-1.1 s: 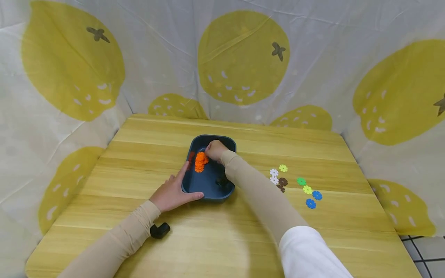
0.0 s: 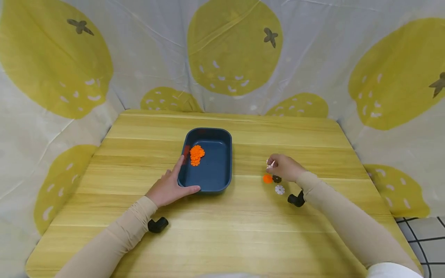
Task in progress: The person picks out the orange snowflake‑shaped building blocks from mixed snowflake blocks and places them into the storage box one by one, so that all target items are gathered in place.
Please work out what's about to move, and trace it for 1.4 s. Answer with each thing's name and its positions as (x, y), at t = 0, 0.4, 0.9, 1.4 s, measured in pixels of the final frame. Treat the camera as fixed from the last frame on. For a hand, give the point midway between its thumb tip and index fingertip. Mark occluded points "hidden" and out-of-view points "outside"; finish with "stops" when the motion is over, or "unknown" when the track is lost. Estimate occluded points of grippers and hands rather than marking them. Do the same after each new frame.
orange snowflake block: (267, 178) (267, 178) (268, 178) (259, 154)
right hand: (262, 169) (263, 181) (265, 181) (256, 153)

